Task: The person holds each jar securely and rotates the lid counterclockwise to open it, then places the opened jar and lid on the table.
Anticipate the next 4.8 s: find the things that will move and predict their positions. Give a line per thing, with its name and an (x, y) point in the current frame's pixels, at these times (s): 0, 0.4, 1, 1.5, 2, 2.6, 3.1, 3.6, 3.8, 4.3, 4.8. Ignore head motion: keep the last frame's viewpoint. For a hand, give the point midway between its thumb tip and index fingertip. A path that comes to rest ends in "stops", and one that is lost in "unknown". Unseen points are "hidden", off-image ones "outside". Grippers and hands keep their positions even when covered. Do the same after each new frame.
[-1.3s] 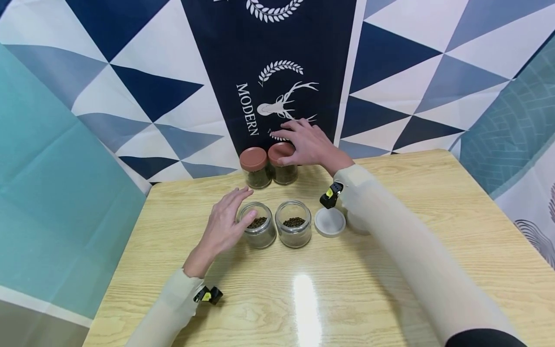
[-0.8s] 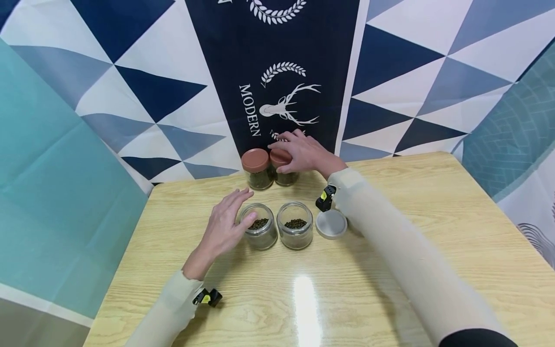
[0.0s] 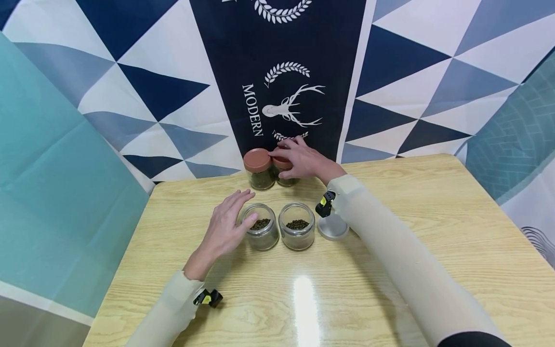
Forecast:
glass jar with dark beans: (287, 173) (288, 174) (291, 178) (293, 179) (294, 172) (294, 166) (292, 160) (293, 158) (293, 159) (293, 162) (293, 172)
reddish-brown jar lid: (283, 159) (285, 160) (287, 162) (288, 163) (291, 156) (293, 150) (298, 145) (304, 144) (307, 145) (309, 149) (313, 161)
right hand: (283, 165) (285, 166) (287, 167) (289, 167) (292, 161) (292, 154) (296, 146) (303, 144) (304, 145) (306, 148) (308, 160)

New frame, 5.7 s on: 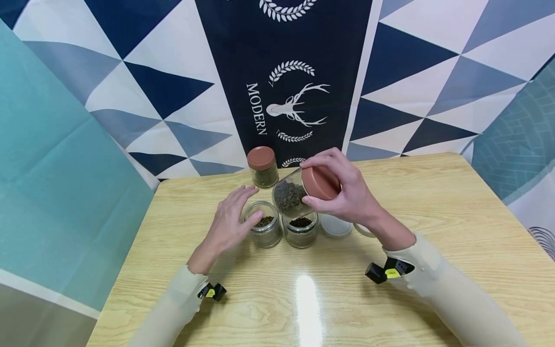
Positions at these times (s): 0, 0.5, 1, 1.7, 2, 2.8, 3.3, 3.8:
left hand: (269, 200) (268, 185) (294, 190) (313, 194) stops
right hand: (313, 182) (312, 185) (312, 184) (311, 187) (308, 190) (306, 193) (316, 178) (314, 185)

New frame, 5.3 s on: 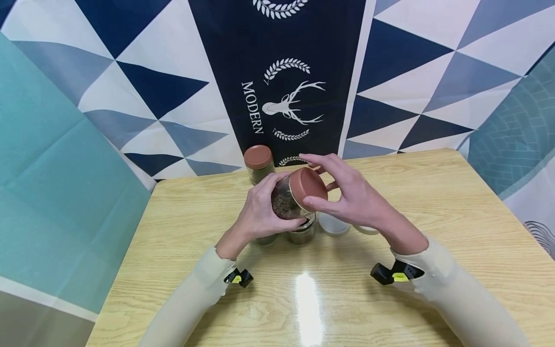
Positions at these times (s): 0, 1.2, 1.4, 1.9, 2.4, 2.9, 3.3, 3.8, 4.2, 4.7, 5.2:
right hand: (312, 179) (311, 197) (311, 197) (310, 182) (307, 188) (312, 201) (310, 191) (307, 185) (309, 190) (309, 196) (310, 179)

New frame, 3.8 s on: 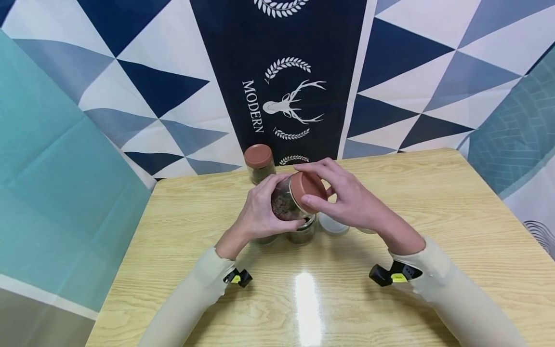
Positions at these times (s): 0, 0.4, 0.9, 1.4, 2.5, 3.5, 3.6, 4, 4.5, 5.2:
reddish-brown jar lid: (309, 191) (310, 192) (309, 194) (309, 190) (312, 193) (331, 184) (336, 183) (355, 180) (384, 181) (396, 187)
right hand: (308, 184) (309, 189) (310, 195) (310, 178) (314, 200) (333, 190) (337, 188) (356, 183) (382, 182) (393, 190)

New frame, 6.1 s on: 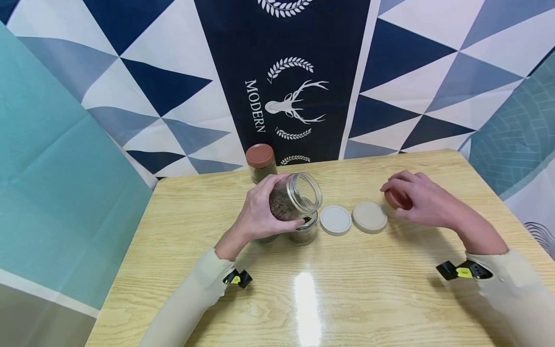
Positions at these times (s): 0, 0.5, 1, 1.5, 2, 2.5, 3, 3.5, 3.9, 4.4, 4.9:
glass jar with dark beans: (295, 197) (295, 197) (296, 197) (298, 197) (297, 198) (294, 194) (287, 188) (282, 188) (271, 187) (251, 192) (232, 195)
reddish-brown jar lid: (399, 199) (399, 204) (398, 211) stops
left hand: (306, 199) (306, 199) (307, 199) (308, 200) (308, 200) (305, 195) (300, 190) (295, 191) (284, 189) (265, 191) (247, 194)
right hand: (398, 201) (400, 207) (397, 215) stops

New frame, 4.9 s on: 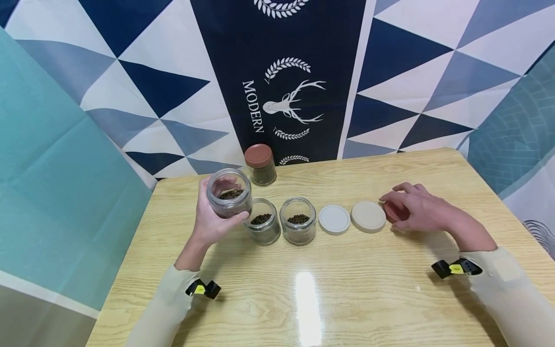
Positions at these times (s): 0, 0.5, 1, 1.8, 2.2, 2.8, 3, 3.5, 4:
glass jar with dark beans: (230, 195) (215, 198) (216, 203) (219, 213) (223, 218) (228, 222) stops
left hand: (245, 194) (229, 196) (229, 202) (233, 213) (236, 218) (240, 222) (240, 222) (232, 210) (226, 198)
right hand: (396, 215) (395, 215) (394, 213) (393, 216) (392, 216) (391, 217) (391, 217) (389, 212) (391, 196)

